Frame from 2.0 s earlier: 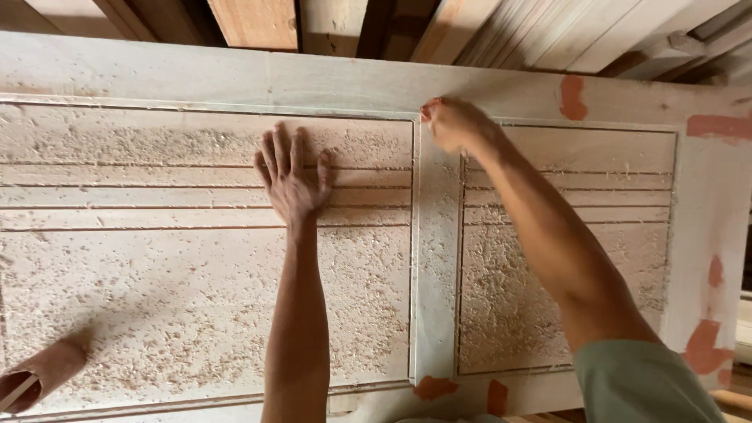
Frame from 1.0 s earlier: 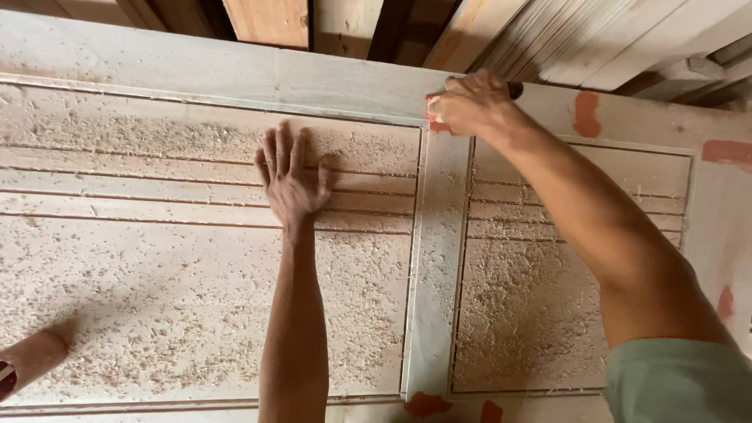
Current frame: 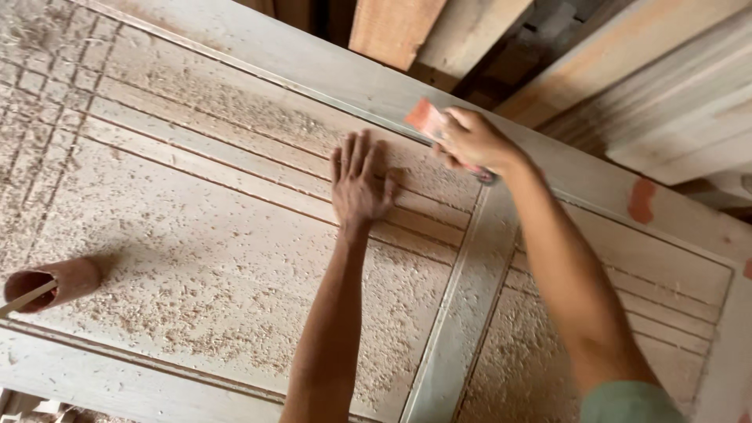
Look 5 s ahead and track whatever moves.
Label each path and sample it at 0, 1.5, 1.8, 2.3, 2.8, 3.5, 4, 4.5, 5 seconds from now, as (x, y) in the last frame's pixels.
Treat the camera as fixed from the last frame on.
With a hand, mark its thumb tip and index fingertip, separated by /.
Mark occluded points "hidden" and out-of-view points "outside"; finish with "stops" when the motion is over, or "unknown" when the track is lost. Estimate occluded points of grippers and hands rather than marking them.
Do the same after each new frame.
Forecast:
putty knife with orange-stained blade: (444, 135) (399, 106) (402, 109) (392, 80) (389, 67) (404, 93) (409, 135) outside outside
left hand: (393, 167)/(371, 132) (391, 174)/(372, 137) (388, 175)/(373, 140) (391, 169)/(371, 134) (392, 170)/(373, 136) (390, 167)/(372, 133) (389, 166)/(373, 134) (382, 163)/(379, 129) (436, 372)/(435, 347)
right hand: (445, 122)/(437, 127) (400, 104)/(383, 106) (399, 103)/(391, 106) (404, 90)/(397, 94) (402, 76)/(397, 77) (406, 101)/(407, 103) (418, 147)/(405, 135) outside outside

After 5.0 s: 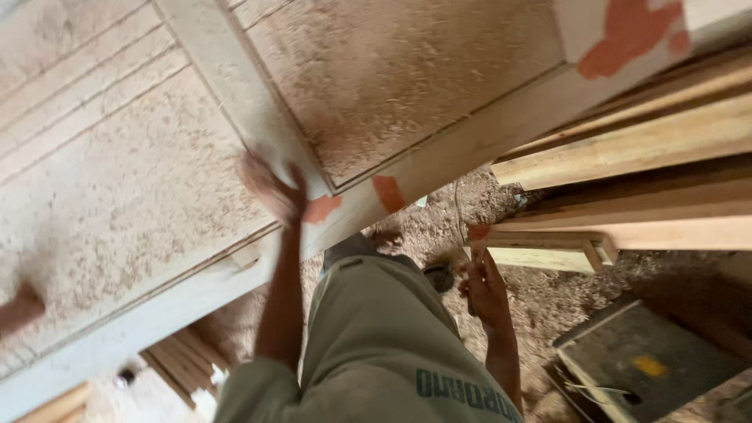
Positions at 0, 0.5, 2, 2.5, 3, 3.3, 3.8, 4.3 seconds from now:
putty knife with orange-stained blade: (479, 258) (531, 312) (635, 354) (691, 389) outside outside outside outside
left hand: (295, 156)/(272, 139) (418, 257)/(414, 239) (574, 290)/(564, 284) (650, 316)/(641, 308) outside outside outside outside
right hand: (472, 266)/(476, 251) (521, 319)/(523, 306) (632, 356)/(627, 355) (692, 391)/(684, 385) outside outside outside outside

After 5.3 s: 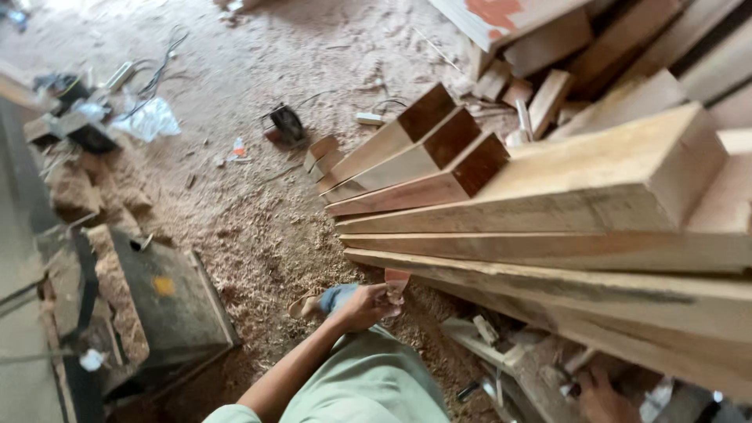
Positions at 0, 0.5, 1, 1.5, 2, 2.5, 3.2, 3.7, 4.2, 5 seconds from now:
putty knife with orange-stained blade: (395, 293) (332, 281) (247, 218) (217, 181) (191, 16) outside outside outside outside outside
small white glue bottle: hidden hidden (299, 259) (250, 146) (247, 34) outside outside outside outside outside
left hand: (396, 311)/(398, 297) (332, 299)/(338, 286) (243, 233)/(245, 236) (210, 190)/(211, 190) (201, 32)/(210, 32) outside outside outside outside outside
right hand: (593, 376)/(595, 364) (553, 324)/(563, 319) (298, 259)/(299, 259) (247, 145)/(246, 151) (247, 29)/(245, 43) outside/(260, 2) outside outside outside outside

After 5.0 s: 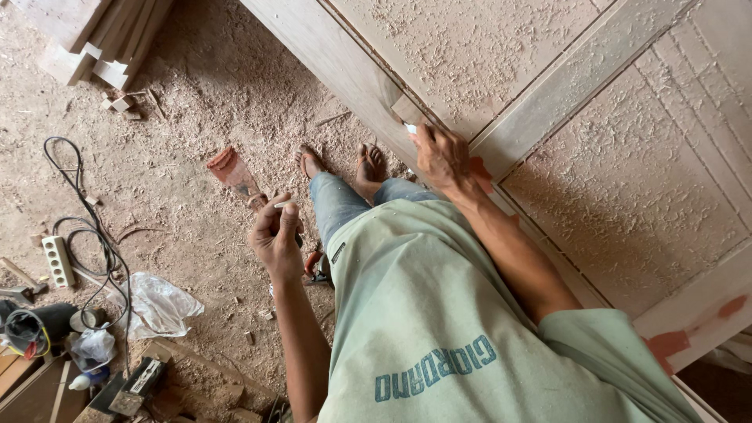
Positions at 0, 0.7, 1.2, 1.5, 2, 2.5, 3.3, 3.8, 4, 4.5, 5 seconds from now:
putty knife with orange-stained blade: (247, 189) (247, 183) (250, 183) (250, 184) (250, 186) (250, 194) (250, 189) (250, 186) (255, 183) (266, 166) (275, 172)
small white glue bottle: (415, 130) (420, 133) (419, 133) (422, 135) (407, 113) (404, 104) (405, 103) (420, 108) (443, 117) (401, 61) (438, 94)
tiny white bottle cap: (282, 204) (283, 199) (284, 198) (285, 199) (286, 199) (285, 205) (286, 201) (286, 200) (290, 196) (300, 184) (307, 192)
left hand: (290, 206)/(288, 197) (290, 201)/(288, 191) (292, 201)/(290, 192) (293, 202)/(291, 192) (294, 203)/(292, 193) (292, 207)/(289, 197) (293, 204)/(291, 194) (294, 202)/(291, 192) (298, 198)/(296, 188) (309, 187)/(307, 179) (315, 194)/(313, 185)
right hand: (416, 130)/(418, 131) (418, 133)/(422, 130) (418, 136)/(419, 130) (423, 135)/(423, 135) (403, 111)/(409, 110) (417, 97)/(408, 100) (421, 93)/(410, 101) (419, 110)/(421, 110) (440, 119)/(436, 116) (399, 63)/(401, 59) (436, 100)/(434, 97)

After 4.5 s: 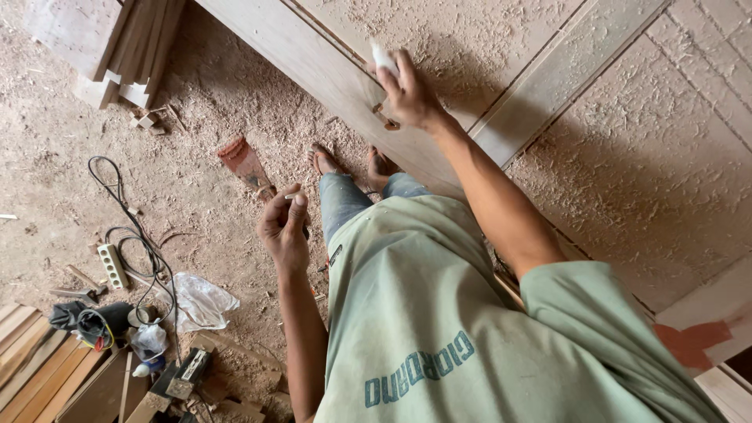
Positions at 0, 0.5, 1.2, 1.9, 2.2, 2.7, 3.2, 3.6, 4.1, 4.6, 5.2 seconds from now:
putty knife with orange-stained blade: (256, 182) (267, 187) (280, 176) (276, 180) (279, 183) (277, 178) (279, 171) (280, 168) (280, 163) (284, 159) (296, 132)
small white glue bottle: (384, 61) (429, 88) (377, 43) (402, 97) (399, 98) (415, 103) (421, 115) (418, 119) (419, 119) (421, 118) (374, 168)
tiny white bottle cap: (291, 196) (300, 203) (314, 194) (311, 196) (313, 199) (311, 196) (313, 189) (313, 185) (313, 181) (316, 178) (323, 163)
left hand: (300, 199)/(298, 190) (307, 204)/(305, 195) (320, 198)/(318, 187) (318, 200)/(315, 190) (319, 203)/(317, 193) (319, 199)/(317, 189) (320, 193)/(318, 183) (320, 190)/(317, 180) (321, 186)/(318, 176) (324, 182)/(322, 172) (327, 167)/(332, 158)
right hand: (382, 63)/(385, 58) (427, 96)/(426, 92) (369, 47)/(368, 45) (404, 101)/(414, 100) (408, 99)/(410, 98) (423, 104)/(425, 105) (435, 114)/(432, 115) (435, 117)/(429, 120) (433, 118)/(428, 120) (436, 118)/(429, 118) (378, 169)/(367, 169)

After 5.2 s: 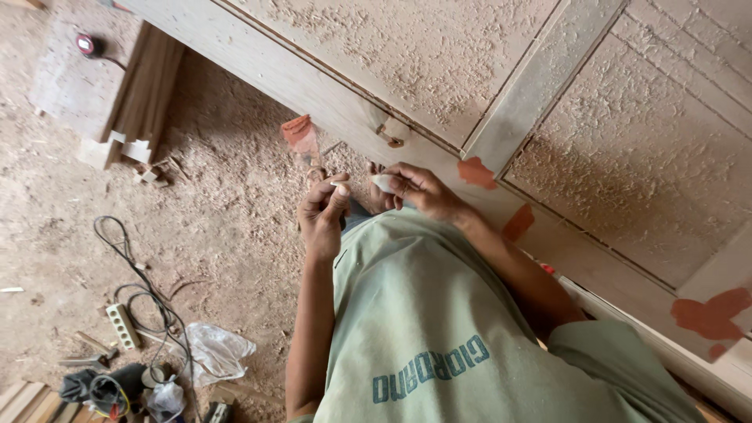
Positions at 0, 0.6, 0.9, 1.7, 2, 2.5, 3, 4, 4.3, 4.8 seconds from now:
putty knife with orange-stained blade: (310, 160) (263, 165) (304, 191) (381, 226) (376, 216) (366, 218) (228, 211) (14, 164) outside outside
small white glue bottle: (387, 183) (312, 218) (319, 251) (488, 262) (554, 235) (464, 214) (293, 174) outside outside outside
tiny white bottle cap: (338, 184) (292, 201) (307, 229) hidden hidden hidden hidden hidden hidden hidden
left hand: (343, 188)/(346, 179) (291, 206)/(301, 197) (307, 230)/(319, 233) (376, 255)/(391, 233) (380, 247)/(391, 225) (379, 247)/(388, 237) (254, 224)/(257, 210) (44, 163)/(40, 153) (17, 132)/(14, 122) outside
right hand: (391, 184)/(380, 185) (317, 218)/(311, 210) (325, 242)/(316, 239) (471, 247)/(480, 241) (540, 227)/(553, 219) (460, 212)/(464, 200) (306, 169)/(308, 157) outside outside outside

